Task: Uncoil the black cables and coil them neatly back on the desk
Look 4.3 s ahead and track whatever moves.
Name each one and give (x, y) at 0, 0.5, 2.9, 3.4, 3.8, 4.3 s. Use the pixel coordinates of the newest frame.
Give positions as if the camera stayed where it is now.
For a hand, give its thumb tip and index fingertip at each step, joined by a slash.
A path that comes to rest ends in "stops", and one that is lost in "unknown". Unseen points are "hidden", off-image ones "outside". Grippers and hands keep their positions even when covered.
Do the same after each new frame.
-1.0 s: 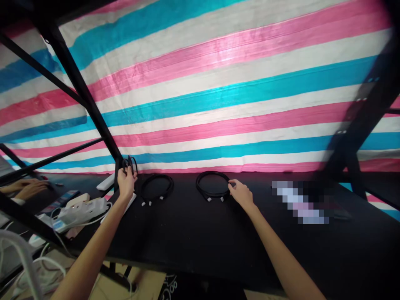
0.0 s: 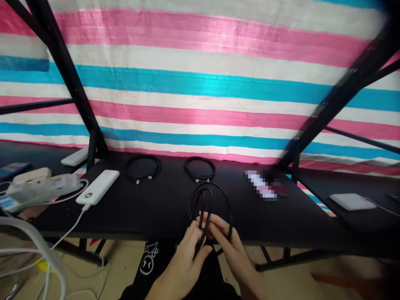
black HDMI cable: (209, 213) (176, 225) (286, 267) (233, 270) (209, 267) (230, 248)
left hand: (206, 243)/(211, 227) (115, 221)/(123, 224) (182, 217)/(183, 223) (236, 257)/(215, 270) (208, 256)/(205, 238) outside/(208, 273)
right hand: (211, 224)/(202, 214) (242, 226)/(236, 223) (389, 260)/(371, 277) (255, 238)/(237, 231) (216, 253)/(206, 246) (264, 228)/(247, 223)

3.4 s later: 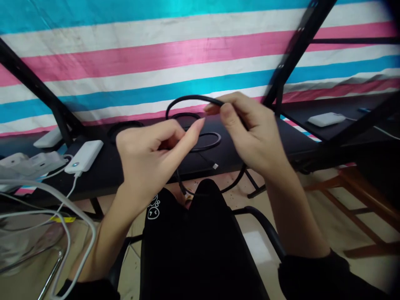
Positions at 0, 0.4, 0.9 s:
black HDMI cable: (203, 143) (188, 160) (209, 149)
left hand: (200, 123)/(188, 150) (179, 142)/(181, 139) (212, 214)/(207, 199)
right hand: (218, 105)/(205, 115) (192, 147)/(186, 152) (234, 114)/(220, 120)

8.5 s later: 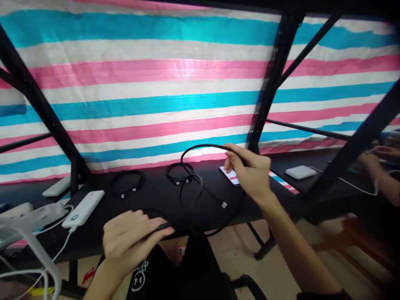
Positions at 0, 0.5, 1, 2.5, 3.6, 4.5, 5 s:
black HDMI cable: (203, 190) (203, 194) (194, 199) (183, 185) (187, 202) (187, 204) (199, 192)
left hand: (166, 225)/(163, 227) (189, 175)/(188, 182) (165, 168)/(168, 176) (166, 189)/(169, 188) (175, 187)/(172, 197) (164, 186)/(174, 184) (150, 190)/(156, 193)
right hand: (226, 152)/(219, 146) (202, 166)/(193, 167) (211, 195)/(208, 198) (196, 186)/(199, 185) (197, 193)/(204, 201) (197, 196)/(179, 185) (216, 176)/(206, 166)

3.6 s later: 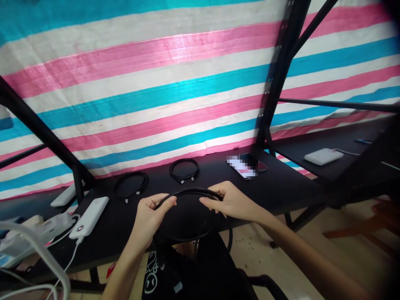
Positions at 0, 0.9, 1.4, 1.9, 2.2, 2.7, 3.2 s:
black HDMI cable: (191, 212) (189, 220) (203, 203) (197, 186) (192, 186) (206, 185) (187, 210)
left hand: (175, 195)/(173, 206) (159, 198)/(173, 190) (146, 202)/(155, 203) (102, 204)/(110, 206) (127, 203)/(136, 208) (160, 234)/(177, 222) (179, 202)/(182, 207)
right hand: (201, 200)/(211, 209) (199, 215)/(177, 198) (222, 184)/(209, 168) (244, 161)/(241, 157) (238, 165)/(231, 163) (229, 160)/(224, 159) (201, 191)/(195, 188)

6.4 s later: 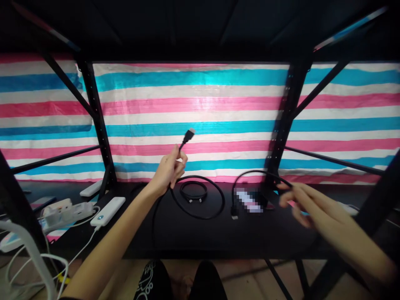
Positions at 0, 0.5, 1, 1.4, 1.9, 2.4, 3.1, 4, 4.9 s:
black HDMI cable: (209, 208) (205, 194) (207, 183) (212, 169) (213, 178) (197, 190) (213, 184) (195, 207) (171, 178)
left hand: (179, 144)/(183, 165) (199, 144)/(197, 166) (178, 156)/(178, 170) (155, 176)/(158, 184) (183, 187)/(162, 170) (187, 168)/(190, 172) (144, 173)/(149, 176) (187, 180)/(184, 179) (134, 176)/(141, 179)
right hand: (280, 181)/(272, 186) (202, 181)/(205, 185) (228, 163)/(231, 170) (243, 149)/(247, 163) (220, 153)/(222, 163) (206, 164)/(208, 177) (274, 158)/(270, 165) (199, 184)/(198, 190) (201, 179)/(202, 187)

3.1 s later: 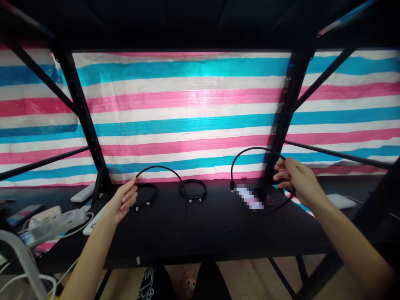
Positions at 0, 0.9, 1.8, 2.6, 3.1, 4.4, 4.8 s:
black HDMI cable: (216, 187) (196, 215) (169, 182) (186, 186) (189, 206) (192, 174) (194, 182)
left hand: (138, 178)/(144, 181) (186, 185)/(183, 183) (127, 181)/(134, 186) (162, 183)/(153, 196) (179, 182)/(165, 200) (175, 190)/(175, 196) (173, 185)/(178, 189)
right hand: (281, 156)/(276, 164) (200, 188)/(199, 194) (201, 182)/(202, 190) (215, 178)/(209, 183) (191, 182)/(192, 187) (228, 164)/(218, 167) (219, 171)/(215, 178)

